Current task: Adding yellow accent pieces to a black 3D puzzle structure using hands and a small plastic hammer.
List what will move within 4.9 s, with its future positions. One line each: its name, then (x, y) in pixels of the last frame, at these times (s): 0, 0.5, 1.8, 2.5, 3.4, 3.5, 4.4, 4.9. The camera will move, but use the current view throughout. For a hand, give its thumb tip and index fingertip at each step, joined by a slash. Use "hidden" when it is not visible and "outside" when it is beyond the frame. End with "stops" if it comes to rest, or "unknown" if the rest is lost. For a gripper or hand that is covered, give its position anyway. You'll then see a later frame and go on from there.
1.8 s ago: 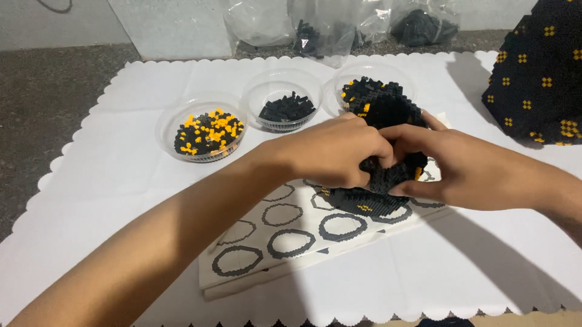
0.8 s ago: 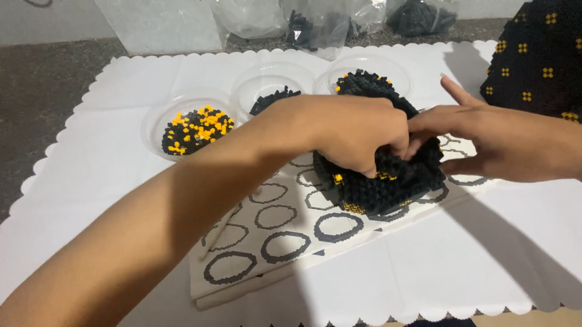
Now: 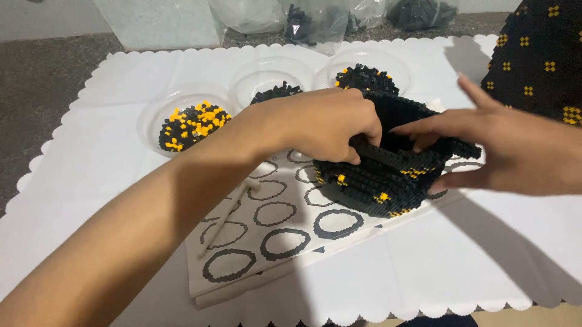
small hollow black brick structure with yellow accents: (386, 158) (381, 158) (380, 157) (380, 148) (383, 151) (379, 151) stops
left hand: (354, 159)/(366, 156) (357, 166)/(362, 163) (352, 167)/(378, 141) (398, 207)/(388, 201) (394, 149)/(367, 166) (390, 151)/(362, 164) (363, 157)/(380, 153) (354, 158)/(370, 151)
right hand: (435, 195)/(397, 128) (420, 177)/(391, 134) (392, 173)/(381, 149) (427, 191)/(401, 115) (416, 170)/(393, 156) (415, 170)/(396, 158) (442, 155)/(418, 145) (425, 166)/(404, 157)

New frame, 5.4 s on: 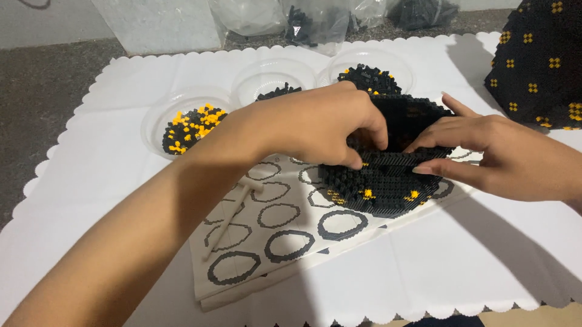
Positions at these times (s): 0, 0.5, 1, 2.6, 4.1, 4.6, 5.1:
small hollow black brick structure with yellow accents: (383, 160) (382, 161) (384, 158) (387, 161) (369, 154) (370, 156) (368, 170)
left hand: (358, 164)/(381, 152) (333, 138)/(348, 124) (367, 156)/(375, 158) (368, 109)/(383, 102) (342, 174)/(336, 143) (344, 178)/(346, 147) (378, 185)/(360, 170)
right hand: (424, 173)/(411, 164) (424, 172)/(405, 162) (424, 172)/(403, 160) (443, 204)/(441, 143) (420, 115)/(382, 127) (412, 114)/(382, 116) (407, 160)/(392, 149)

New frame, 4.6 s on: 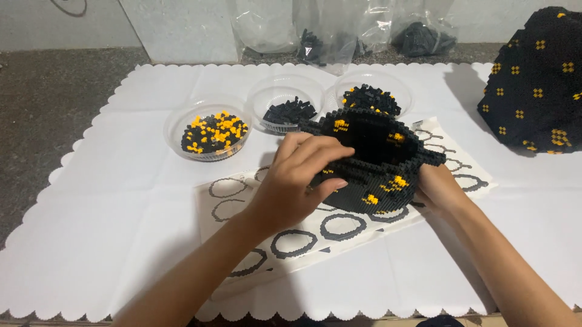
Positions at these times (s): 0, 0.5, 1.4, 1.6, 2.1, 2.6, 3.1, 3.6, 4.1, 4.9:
small hollow black brick structure with yellow accents: (369, 163) (367, 175) (366, 178) (362, 183) (370, 194) (364, 178) (364, 179) (363, 177) (363, 178) (363, 182)
left hand: (346, 180)/(349, 153) (375, 186)/(360, 175) (311, 180)/(336, 139) (299, 168)/(336, 145) (313, 158)/(353, 147) (331, 155)/(356, 132) (340, 149)/(351, 132) (339, 147)/(343, 138) (340, 147)/(342, 145) (344, 146)/(333, 149)
right hand: (408, 130)/(382, 130) (401, 168)/(389, 159) (446, 235)/(441, 195) (435, 202)/(451, 153) (414, 161)/(403, 141) (404, 143)/(391, 130) (391, 152)/(379, 135) stops

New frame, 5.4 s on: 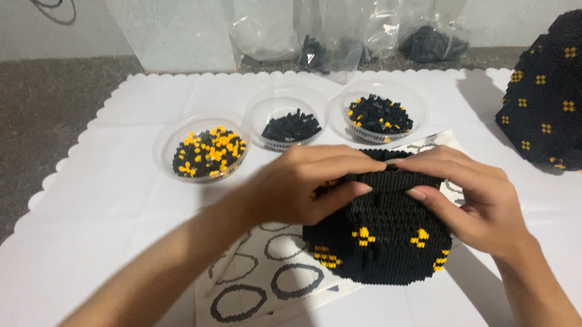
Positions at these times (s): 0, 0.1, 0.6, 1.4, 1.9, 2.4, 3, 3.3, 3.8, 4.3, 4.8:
left hand: (363, 193)/(380, 169) (363, 189)/(375, 169) (363, 184)/(374, 167) (363, 194)/(381, 153) (335, 190)/(365, 154) (354, 186)/(377, 158) (351, 192)/(372, 157) (357, 199)/(377, 167) (373, 191)/(381, 170) (370, 191)/(371, 184) (366, 190)/(368, 185)
right hand: (413, 190)/(400, 165) (412, 188)/(398, 165) (414, 186)/(399, 169) (415, 192)/(399, 172) (418, 186)/(404, 170) (417, 186)/(402, 168) (417, 190)/(406, 170) (416, 195)/(407, 176) (415, 195)/(406, 172) (414, 193)/(406, 171) (416, 193)/(402, 163)

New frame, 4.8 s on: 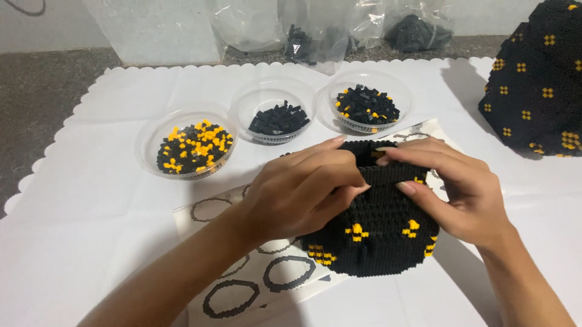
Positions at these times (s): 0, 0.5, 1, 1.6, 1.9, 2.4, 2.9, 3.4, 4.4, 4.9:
small hollow black brick structure with yellow accents: (372, 211) (369, 208) (365, 205) (366, 206) (365, 206) (360, 199) (362, 200) stops
left hand: (355, 182)/(357, 177) (348, 174)/(363, 147) (336, 175)/(356, 138) (348, 180)/(362, 152) (343, 165)/(359, 154) (331, 151)/(349, 149) (332, 153)/(351, 151) (334, 152)/(352, 151) (340, 161)/(349, 146) (337, 162)/(344, 150)
right hand: (404, 184)/(390, 154) (404, 174)/(391, 149) (403, 169)/(389, 146) (402, 170)/(390, 147) (405, 176)/(390, 144) (424, 140)/(399, 128) (425, 142)/(400, 146) stops

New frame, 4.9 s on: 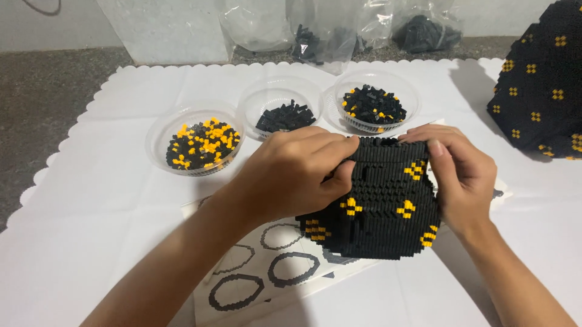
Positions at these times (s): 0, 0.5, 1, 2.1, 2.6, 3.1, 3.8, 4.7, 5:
left hand: (343, 159)/(350, 147) (358, 162)/(345, 147) (356, 176)/(344, 170) (358, 168)/(354, 149) (357, 169)/(355, 148) (349, 158)/(353, 140) (346, 161)/(356, 144) (348, 167)/(354, 153) (350, 168)/(354, 154)
right hand: (434, 142)/(410, 145) (404, 171)/(401, 144) (399, 176)/(392, 156) (409, 170)/(393, 148) (409, 170)/(391, 146) (410, 173)/(398, 135) (406, 179)/(395, 141) (407, 174)/(394, 153) (407, 180)/(390, 149)

